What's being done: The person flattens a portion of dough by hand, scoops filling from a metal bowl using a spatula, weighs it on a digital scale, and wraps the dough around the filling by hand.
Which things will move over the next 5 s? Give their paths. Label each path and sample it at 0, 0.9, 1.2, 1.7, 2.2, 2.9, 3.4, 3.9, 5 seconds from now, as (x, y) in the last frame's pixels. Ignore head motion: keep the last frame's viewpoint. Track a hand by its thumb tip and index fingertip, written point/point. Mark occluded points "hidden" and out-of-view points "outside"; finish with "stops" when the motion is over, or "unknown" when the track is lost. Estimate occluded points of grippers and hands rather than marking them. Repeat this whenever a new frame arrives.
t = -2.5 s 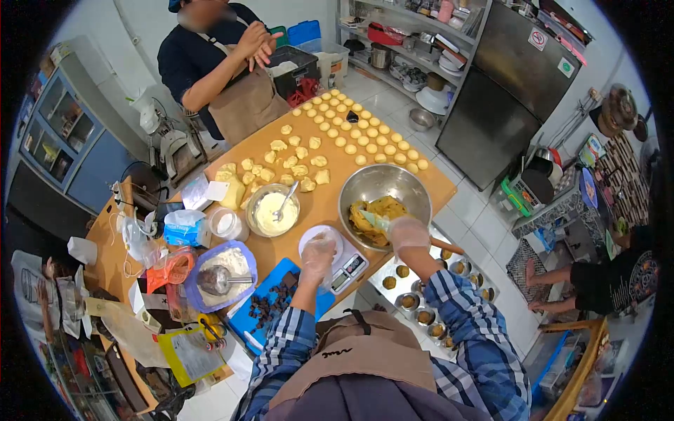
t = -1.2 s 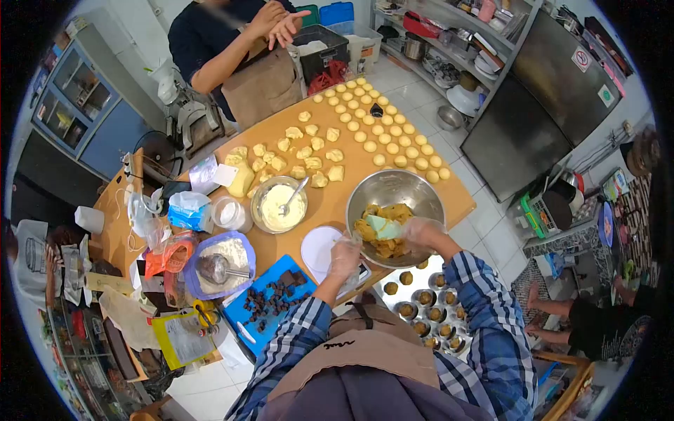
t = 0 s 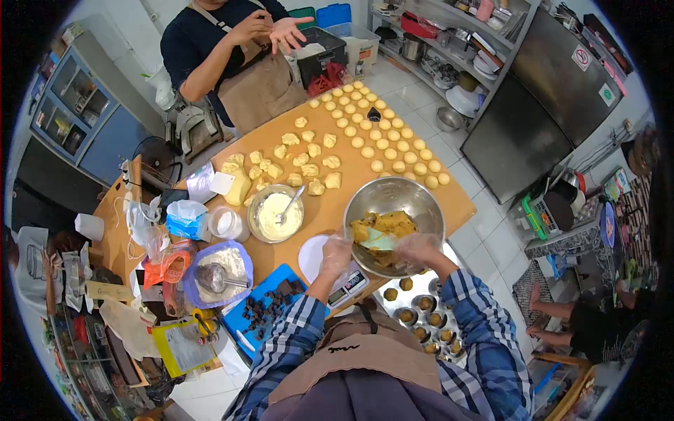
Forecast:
green spatula with wooden handle: (406, 248) (367, 276) (359, 283) (361, 290) (378, 279) (389, 278) stops
portion of yellow-brown cookie dough: (360, 233) (322, 251) (310, 256) (312, 265) (313, 266) (313, 266) (313, 266) (313, 266) (313, 258)
left hand: (350, 240)/(348, 234) (296, 248)/(301, 254) (315, 268)/(317, 263) (315, 270)/(315, 262) (252, 277)/(248, 267) (301, 295)/(286, 273) (389, 308)/(385, 308) (296, 290)/(289, 292) (314, 267)/(305, 261)
right hand: (398, 249)/(401, 253) (368, 276)/(372, 275) (362, 282)/(362, 279) (366, 285)/(369, 283) (385, 281)/(386, 278) (408, 232)/(414, 222) (407, 235)/(412, 217) (325, 252)/(328, 234) (312, 241)/(317, 245)

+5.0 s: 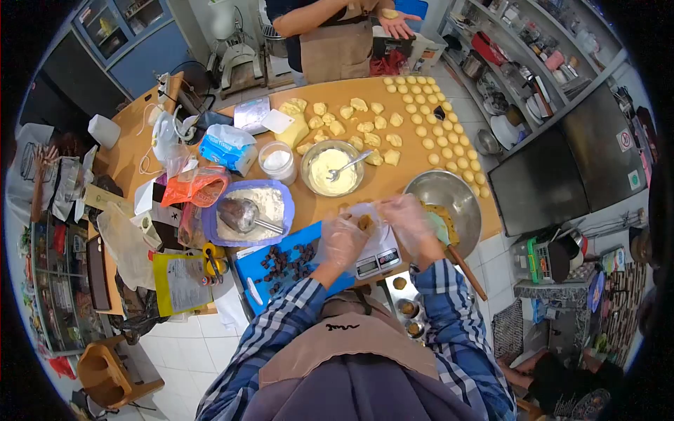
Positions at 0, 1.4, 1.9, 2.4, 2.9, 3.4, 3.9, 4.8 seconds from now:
left hand: (367, 231)/(359, 224) (285, 263)/(267, 250) (286, 271)/(269, 255) (293, 271)/(277, 254) (300, 276)/(284, 258) (301, 277)/(283, 258) (290, 273)/(271, 255) (264, 279)/(246, 265)
right hand: (383, 205)/(382, 210) (458, 216)/(445, 217) (412, 214)/(419, 216) (419, 214)/(418, 221) (410, 229)/(404, 218) (420, 226)/(421, 211) (446, 220)/(436, 208) (363, 235)/(370, 220)

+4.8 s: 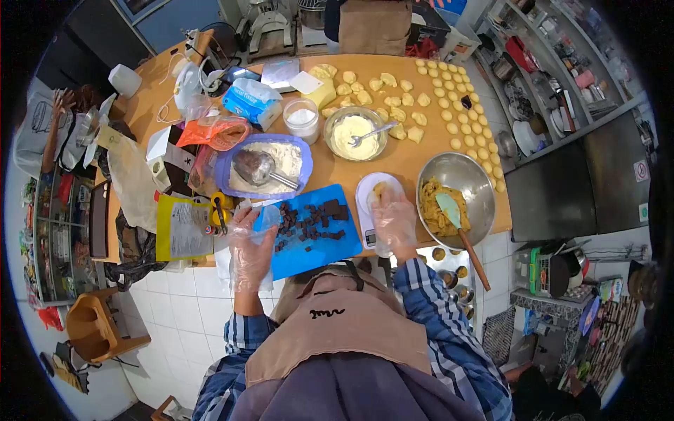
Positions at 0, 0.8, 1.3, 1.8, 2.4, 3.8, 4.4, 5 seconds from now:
left hand: (272, 229)/(256, 212) (274, 224)/(260, 205) (279, 222)/(264, 205) (276, 225)/(260, 207) (274, 224)/(258, 205) (295, 219)/(281, 200) (286, 221)/(271, 203) (284, 225)/(270, 206)
right hand: (379, 200)/(388, 188) (487, 204)/(464, 190) (392, 180)/(388, 175) (378, 197)/(377, 194) (383, 192)/(388, 172) (392, 187)/(395, 183) (389, 183)/(393, 183) (387, 181)/(394, 183)

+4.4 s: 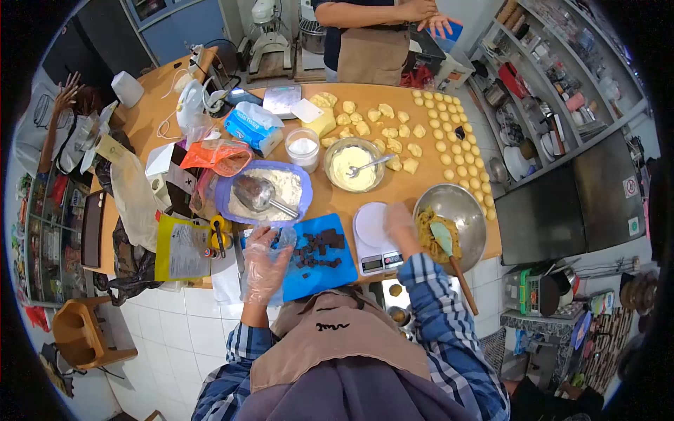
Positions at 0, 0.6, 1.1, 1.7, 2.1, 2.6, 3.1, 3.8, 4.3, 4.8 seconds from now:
portion of yellow-brown cookie dough: hidden (388, 220) (396, 206) (380, 242) (392, 254) (401, 255) (409, 262) (405, 264) (442, 265) (445, 259)
left hand: (288, 250)/(274, 231) (287, 253)/(274, 234) (289, 228)/(311, 227) (362, 213)/(397, 218) (371, 217)/(414, 226) (385, 219)/(421, 232) (396, 223)/(431, 241) (394, 218)/(427, 226) (372, 219)/(414, 218) (359, 217)/(419, 221)
right hand: (385, 213)/(388, 214) (383, 212)/(389, 214) (402, 200)/(402, 195) (444, 286)/(420, 230) (527, 306)/(501, 250) (478, 306)/(474, 248) (484, 296)/(489, 248) (484, 296)/(471, 244) (476, 264)/(454, 245) (465, 252)/(456, 243)

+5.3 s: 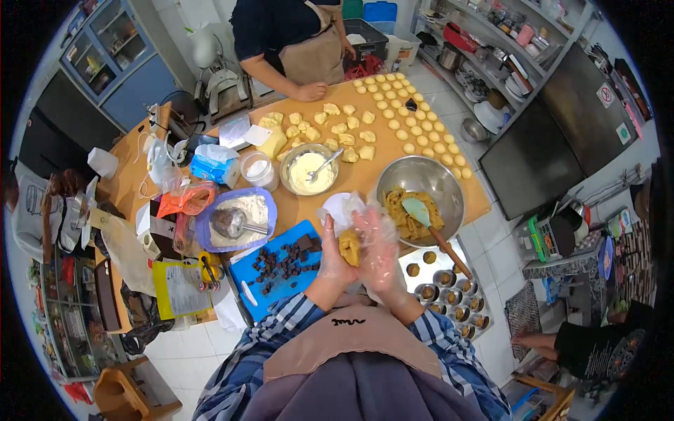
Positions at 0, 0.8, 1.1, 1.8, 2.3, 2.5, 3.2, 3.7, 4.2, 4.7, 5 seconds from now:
portion of yellow-brown cookie dough: (351, 247) (355, 244) (354, 240) (339, 248) (342, 258) (344, 254) (342, 250) (345, 254) (340, 254) (333, 256) (346, 257)
left hand: (324, 215)/(369, 211) (310, 214)/(358, 204) (311, 217)/(343, 206) (315, 218)/(359, 214) (311, 218)/(358, 217) (319, 215)/(367, 218) (317, 223)/(359, 218) (311, 226)/(353, 217) (327, 230)/(343, 211) (318, 227)/(341, 213) (303, 223)/(353, 219)
right hand: (352, 258)/(368, 215) (372, 250)/(376, 213) (352, 254)/(357, 228) (363, 262)/(368, 213) (372, 275)/(363, 236) (357, 273)/(357, 228) (351, 271)/(358, 232) (349, 283)/(359, 231) (346, 276)/(342, 241) (328, 307)/(342, 242) (347, 280)/(355, 228)

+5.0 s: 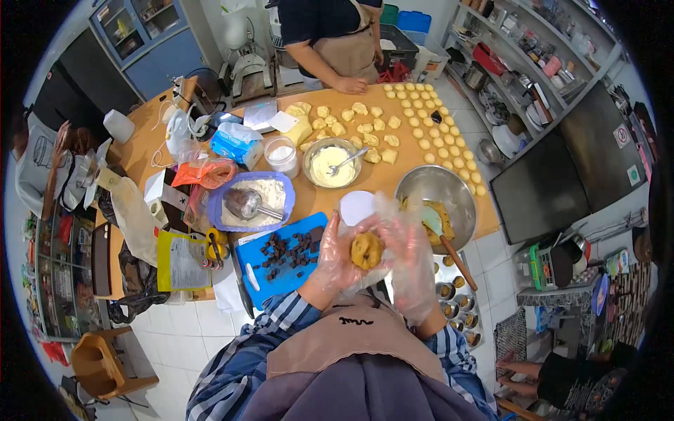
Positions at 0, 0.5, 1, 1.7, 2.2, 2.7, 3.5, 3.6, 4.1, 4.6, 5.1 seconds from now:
portion of yellow-brown cookie dough: (366, 250) (360, 261) (357, 247) (362, 258) (364, 259) (360, 244) (357, 229) (357, 227) (360, 232) (372, 246) (373, 252)
left hand: (330, 211)/(379, 215) (328, 208)/(381, 221) (316, 207)/(374, 210) (328, 204)/(385, 219) (337, 204)/(388, 220) (320, 206)/(374, 207) (304, 213)/(353, 194) (305, 213)/(354, 193) (307, 205)/(362, 187) (326, 201)/(389, 201) (340, 194)/(397, 213)
right hand: (372, 270)/(384, 222) (355, 298)/(367, 232) (382, 255)/(381, 215) (375, 276)/(368, 232) (374, 270)/(376, 216) (366, 269)/(372, 220) (353, 270)/(370, 219) (351, 278)/(367, 224) (370, 257)/(386, 207) (376, 271)/(384, 219) (386, 295)/(390, 219)

